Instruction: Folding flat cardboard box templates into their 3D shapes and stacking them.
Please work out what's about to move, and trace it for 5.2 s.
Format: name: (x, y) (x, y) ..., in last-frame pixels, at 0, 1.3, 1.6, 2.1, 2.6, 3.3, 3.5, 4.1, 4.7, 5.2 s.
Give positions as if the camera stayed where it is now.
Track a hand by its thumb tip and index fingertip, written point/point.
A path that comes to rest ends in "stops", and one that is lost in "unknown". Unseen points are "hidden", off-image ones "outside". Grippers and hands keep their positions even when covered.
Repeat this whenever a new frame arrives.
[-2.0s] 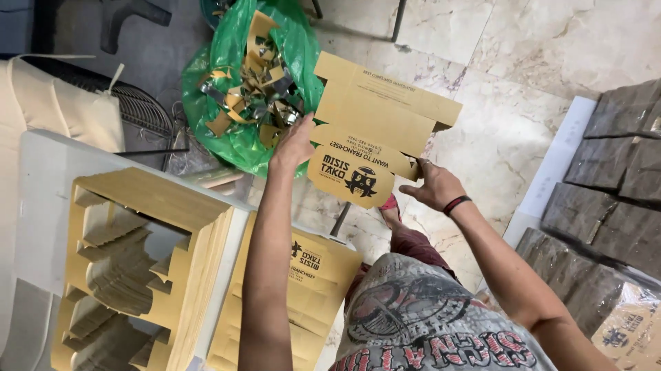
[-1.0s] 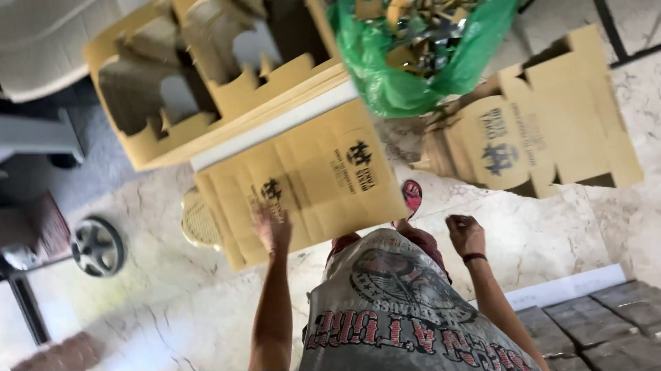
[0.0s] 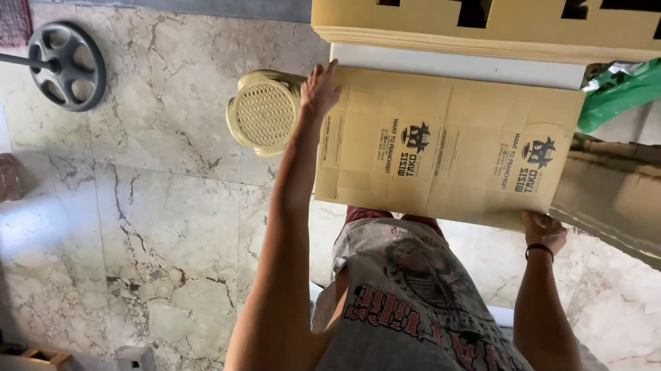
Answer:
tan cardboard sheet with two printed box templates: (446, 146) (446, 151) (442, 148) (436, 145) (458, 153) (457, 157) (452, 155) (454, 146) (466, 150) (421, 169)
left hand: (338, 87)/(334, 61) (335, 83)/(335, 64) (341, 102)/(330, 102) (322, 149)/(326, 152) (351, 168)/(344, 164) (345, 191)/(357, 182) (373, 221)/(371, 197) (383, 185)/(388, 178) (335, 202)/(338, 187) (313, 213)/(297, 204)
right hand: (525, 213)/(533, 219) (523, 211)/(540, 219) (521, 212)/(539, 218) (516, 212)/(534, 218) (440, 221)/(419, 225) (425, 201)/(418, 198) (421, 195)/(415, 193) (491, 206)/(470, 211) (542, 233)/(552, 232) (520, 240)/(512, 234)

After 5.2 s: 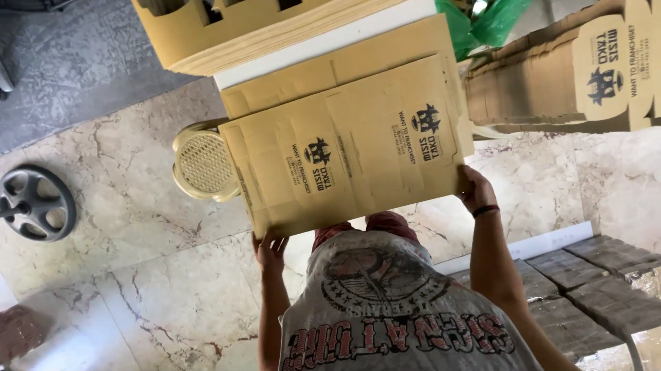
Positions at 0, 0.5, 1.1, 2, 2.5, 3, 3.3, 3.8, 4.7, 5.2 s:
tan cardboard sheet with two printed box templates: (346, 144) (341, 138) (350, 130) (350, 134) (348, 130) (358, 134) (360, 137) (362, 140) (368, 142) (372, 141)
left hand: (271, 228)/(256, 228) (416, 146)/(387, 108) (416, 146)/(398, 102) (415, 154)/(416, 120) (412, 150)/(418, 113) (349, 180)/(389, 157) (359, 169)/(399, 155) (365, 189)/(398, 152) (379, 175)/(406, 147) (414, 167)/(421, 119)
right hand: (464, 166)/(459, 164) (437, 148)/(444, 149) (439, 146)/(446, 159) (409, 75)/(415, 100) (484, 79)/(495, 78) (348, 196)/(354, 202) (365, 206)/(364, 211) (379, 201)/(373, 207) (403, 184)/(398, 191) (405, 172)/(411, 195)

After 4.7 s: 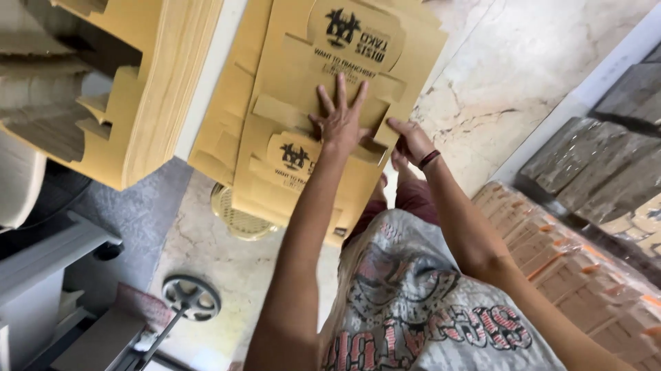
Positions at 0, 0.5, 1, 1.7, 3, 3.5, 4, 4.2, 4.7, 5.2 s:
tan cardboard sheet with two printed box templates: (325, 108) (328, 105) (332, 101) (327, 100) (318, 144) (323, 137) (329, 131) (325, 132) stops
left hand: (362, 128)/(365, 82) (391, 92)/(357, 42) (381, 87)/(360, 43) (361, 87)/(361, 44) (326, 220)/(322, 184) (332, 204)/(321, 171) (348, 196)/(329, 157) (352, 195)/(326, 157) (339, 203)/(328, 163) (336, 196)/(332, 164)
right hand: (390, 120)/(391, 130) (383, 106)/(405, 124) (391, 91)/(394, 102) (400, 94)/(410, 118) (326, 253)/(330, 255) (360, 210)/(365, 206) (353, 193)/(366, 189) (348, 202)/(355, 203) (345, 202)/(347, 217) (339, 199)/(348, 200)

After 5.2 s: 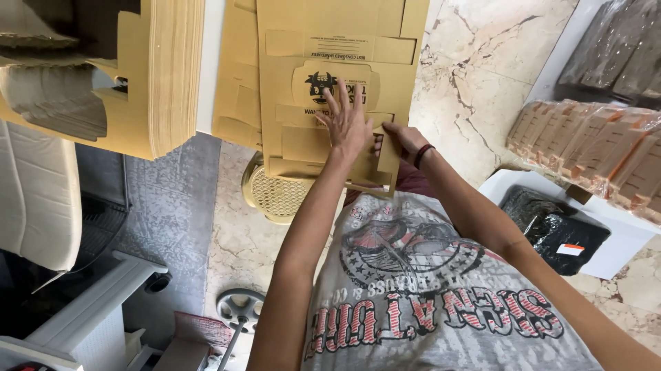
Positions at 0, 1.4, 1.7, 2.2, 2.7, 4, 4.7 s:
tan cardboard sheet with two printed box templates: (339, 54) (355, 54) (386, 51) (329, 2) (331, 46) (323, 24) outside
left hand: (371, 125)/(359, 88) outside outside (280, 137)/(282, 132) (368, 148)/(367, 147) outside outside
right hand: (377, 124)/(384, 131) (381, 164)/(390, 162) (436, 154)/(440, 151) outside outside outside outside

